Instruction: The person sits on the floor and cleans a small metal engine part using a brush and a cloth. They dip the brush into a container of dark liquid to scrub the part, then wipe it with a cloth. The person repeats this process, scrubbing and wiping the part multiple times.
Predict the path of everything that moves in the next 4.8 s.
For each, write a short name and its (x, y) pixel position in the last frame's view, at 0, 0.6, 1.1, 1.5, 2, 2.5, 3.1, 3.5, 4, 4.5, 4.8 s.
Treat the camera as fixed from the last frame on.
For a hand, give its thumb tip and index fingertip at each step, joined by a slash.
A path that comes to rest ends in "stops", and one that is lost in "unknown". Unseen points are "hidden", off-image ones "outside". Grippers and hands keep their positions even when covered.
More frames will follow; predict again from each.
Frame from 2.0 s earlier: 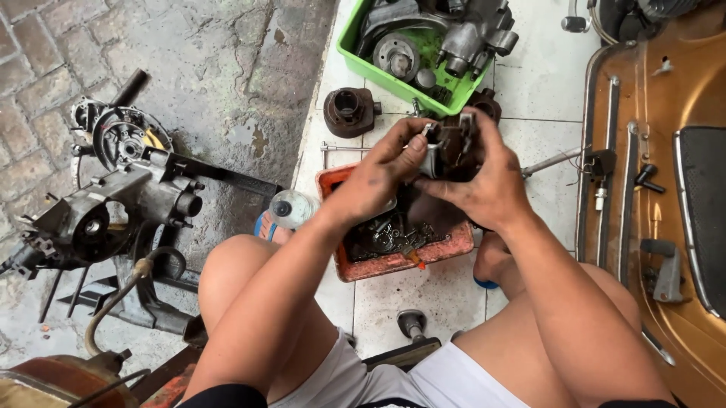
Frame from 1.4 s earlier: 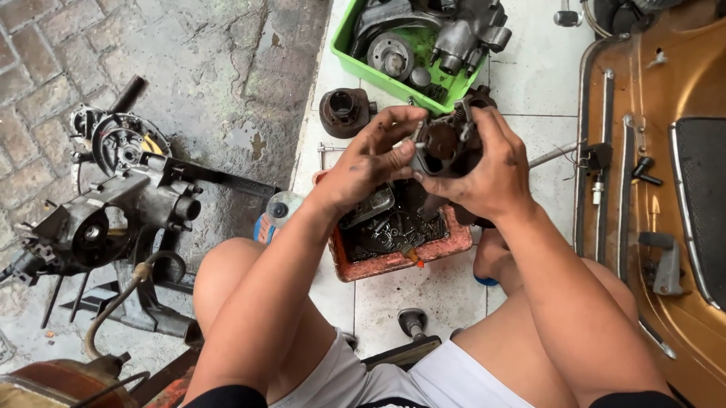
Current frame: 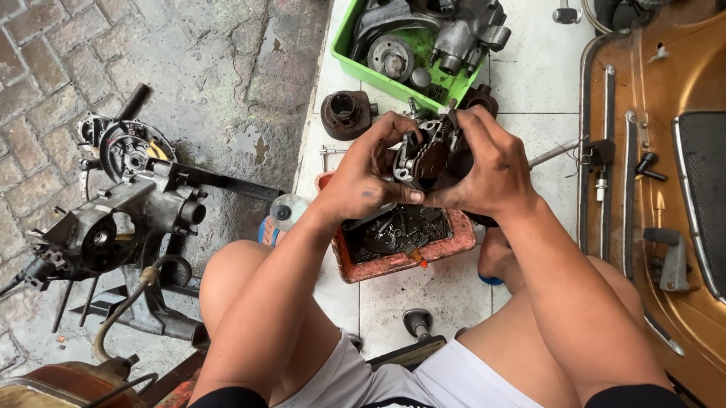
small metal engine part: (427, 152) (435, 127) (373, 120) (400, 130) (396, 129) (394, 133) (432, 177) (426, 170) (425, 179) (412, 173) (410, 176)
dark gray-brown cloth: (463, 181) (445, 186) (406, 207) (440, 137) (415, 159) (432, 175) (456, 172) (447, 157) stops
orange-handled paintbrush: (416, 256) (416, 256) (416, 256) (416, 256) (416, 256) (416, 256) (416, 256) (416, 256) (416, 256) (424, 217) (417, 201)
left hand: (424, 196)/(418, 137) (429, 148)/(411, 94) (337, 88)/(367, 87) (369, 110)/(388, 110) (376, 111)/(397, 119) (363, 106)/(387, 122) (425, 151)/(423, 179) (426, 151)/(427, 177) (433, 168)/(423, 190) (420, 161)/(405, 180) (421, 162)/(411, 184)
right hand: (410, 204)/(450, 123) (414, 157)/(459, 121) (425, 183)/(446, 119) (415, 176)/(421, 148) (412, 178)/(423, 126) (481, 161)/(488, 123) (476, 161)/(460, 144) (469, 160)/(463, 154) (450, 222)/(456, 218) (421, 226)/(429, 224) (417, 221)/(418, 210)

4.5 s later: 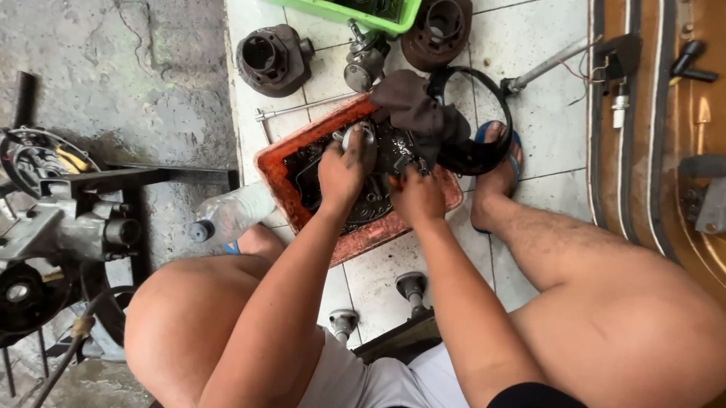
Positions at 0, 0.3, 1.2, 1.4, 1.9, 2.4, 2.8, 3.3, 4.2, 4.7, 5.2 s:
small metal engine part: (360, 141) (357, 146) (269, 119) (260, 106) (247, 113) (245, 110) (257, 109) (263, 107) (256, 111) (256, 115) (251, 109)
orange-handled paintbrush: (395, 181) (385, 160) (352, 209) (239, 285) (257, 234) (272, 215) (260, 225) (272, 228) (304, 191) (303, 206) (305, 211)
left hand: (363, 127)/(356, 148) (364, 129)/(364, 153) (213, 68)/(275, 73) (205, 61)/(262, 69) (196, 78)/(224, 99) (193, 82)/(225, 85) (206, 78)/(234, 91) (202, 71)/(259, 78) (208, 80)/(250, 83) (204, 71)/(249, 77) (196, 71)/(244, 74)
right hand: (394, 190)/(403, 185) (391, 182)/(389, 168) (387, 204)/(405, 193) (317, 260)/(317, 252) (313, 227)/(291, 208) (322, 218)/(310, 198) (314, 221)/(306, 197) (332, 217)/(319, 191) (362, 149)/(345, 158) (346, 166)/(337, 182) (351, 177)/(341, 187)

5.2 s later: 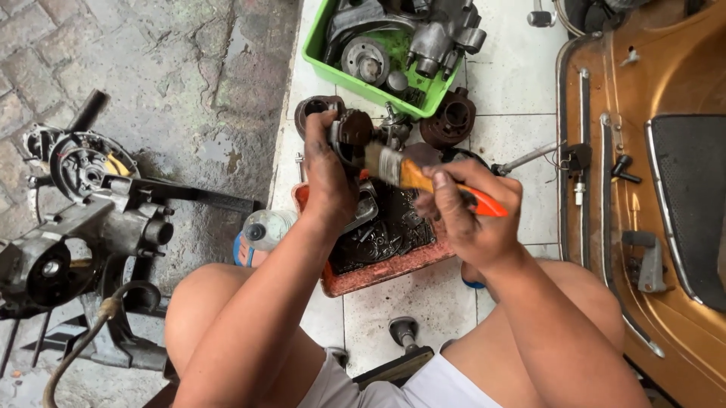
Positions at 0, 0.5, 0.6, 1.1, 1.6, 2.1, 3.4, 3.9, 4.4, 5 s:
orange-handled paintbrush: (425, 180) (435, 162) (439, 161) (429, 155) (430, 152) (420, 162) (411, 186) (419, 192) (418, 190) (431, 196)
left hand: (332, 106)/(350, 115) (335, 115)/(349, 118) (333, 113)/(346, 116) (331, 117)/(347, 118) (329, 118)/(343, 119) (330, 111)/(346, 116) (334, 110)/(347, 116) (354, 105)/(356, 105) (337, 110)/(348, 110) (341, 110)/(347, 113)
right hand: (434, 178)/(420, 187) (453, 152)/(437, 159) (455, 152)/(437, 156) (450, 150)/(433, 152) (452, 149)/(434, 150) (435, 155)/(421, 158) (413, 195)/(411, 191) (420, 195)/(416, 199) (423, 199)/(418, 202) (425, 195)/(426, 198)

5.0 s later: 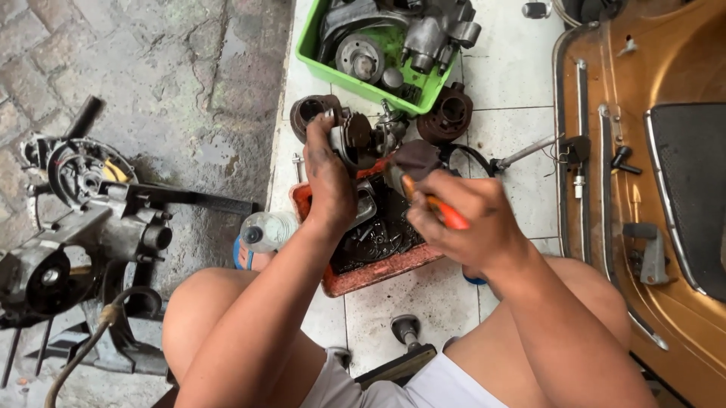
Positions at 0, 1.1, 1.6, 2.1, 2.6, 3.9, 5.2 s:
small metal engine part: (355, 139) (350, 139) (344, 142) (361, 149) (355, 148) (361, 157) (368, 154)
orange-handled paintbrush: (423, 195) (447, 149) (437, 149) (413, 172) (408, 190) (429, 177) (440, 177)
left hand: (330, 111)/(338, 113) (325, 115)/(346, 113) (321, 118)/(338, 118) (336, 119)/(350, 120) (337, 128)/(348, 129) (338, 129)/(357, 138) (358, 123)/(372, 130)
right hand: (417, 195)/(419, 197) (452, 145)/(442, 146) (444, 142)/(432, 141) (416, 179)/(404, 164) (412, 207)/(399, 204) (446, 176)/(422, 174) (452, 170)/(437, 171)

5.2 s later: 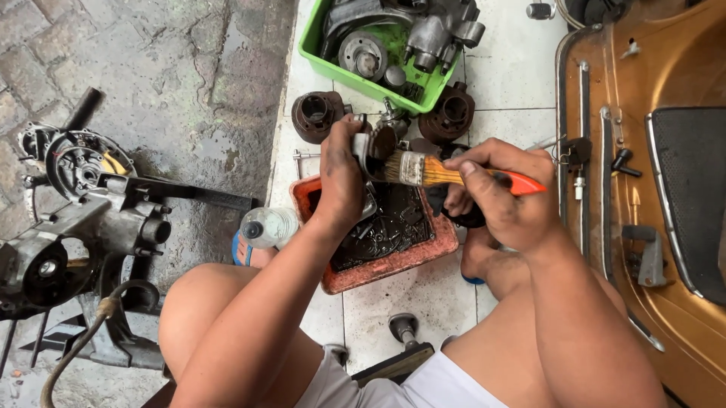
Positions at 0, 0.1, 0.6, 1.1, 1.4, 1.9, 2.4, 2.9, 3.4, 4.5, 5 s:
small metal engine part: (372, 152) (377, 157) (374, 155) (383, 164) (391, 169) (386, 171) (382, 240) (382, 209) (403, 161) (358, 130) (358, 136)
dark gray-brown cloth: (424, 151) (424, 151) (424, 151) (424, 151) (424, 151) (424, 151) (424, 151) (424, 151) (501, 143) (391, 173) (421, 178)
orange-handled paintbrush: (448, 173) (451, 170) (453, 171) (454, 170) (452, 178) (457, 181) (397, 242) (401, 261) stops
left hand: (363, 121)/(377, 128) (364, 122)/(380, 139) (349, 135)/(372, 152) (363, 142)/(383, 159) (370, 147)/(397, 165) (384, 144)/(380, 163) (392, 247)/(375, 248) (388, 205)/(371, 210) (410, 130)/(402, 152) (349, 99)/(365, 116) (331, 104)/(351, 120)
right hand: (457, 168)/(441, 169) (459, 164)/(440, 166) (455, 186)/(439, 171) (462, 176)/(447, 176) (450, 181)/(440, 179) (452, 180)/(456, 172) (395, 247)/(395, 237) (425, 198)/(452, 177) (476, 136)/(466, 142) (373, 198)/(377, 178) (388, 232)/(397, 175)

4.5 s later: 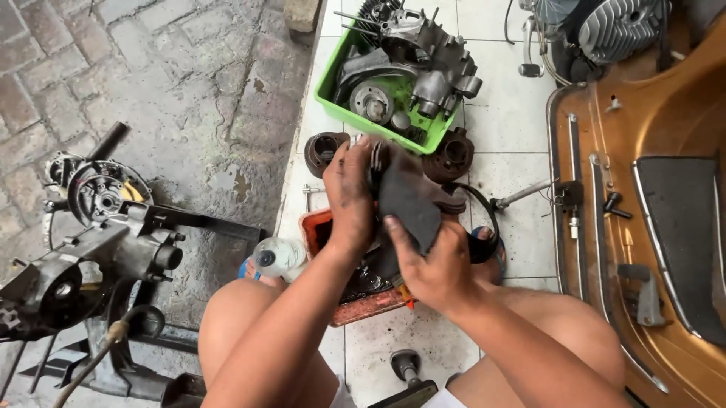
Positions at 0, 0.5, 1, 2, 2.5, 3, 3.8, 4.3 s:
small metal engine part: (374, 165) (374, 171) (381, 171) (372, 174) (350, 159) (362, 167) (395, 154) (421, 174)
dark gray-brown cloth: (413, 201) (434, 206) (437, 199) (391, 204) (381, 195) (430, 184) (416, 195) (446, 196)
left hand: (369, 140)/(381, 154) (352, 143)/(368, 157) (373, 152)/(383, 154) (385, 164)/(382, 157) (340, 134)/(357, 139) (341, 136)/(354, 150) (373, 135)/(411, 146) (396, 150)/(411, 138)
right hand: (386, 226)/(390, 209) (401, 256)/(410, 205) (406, 226)/(399, 229) (334, 269)/(354, 225) (368, 244)/(374, 236) (396, 248)/(416, 192) (428, 196)/(439, 161) (464, 151)/(452, 131)

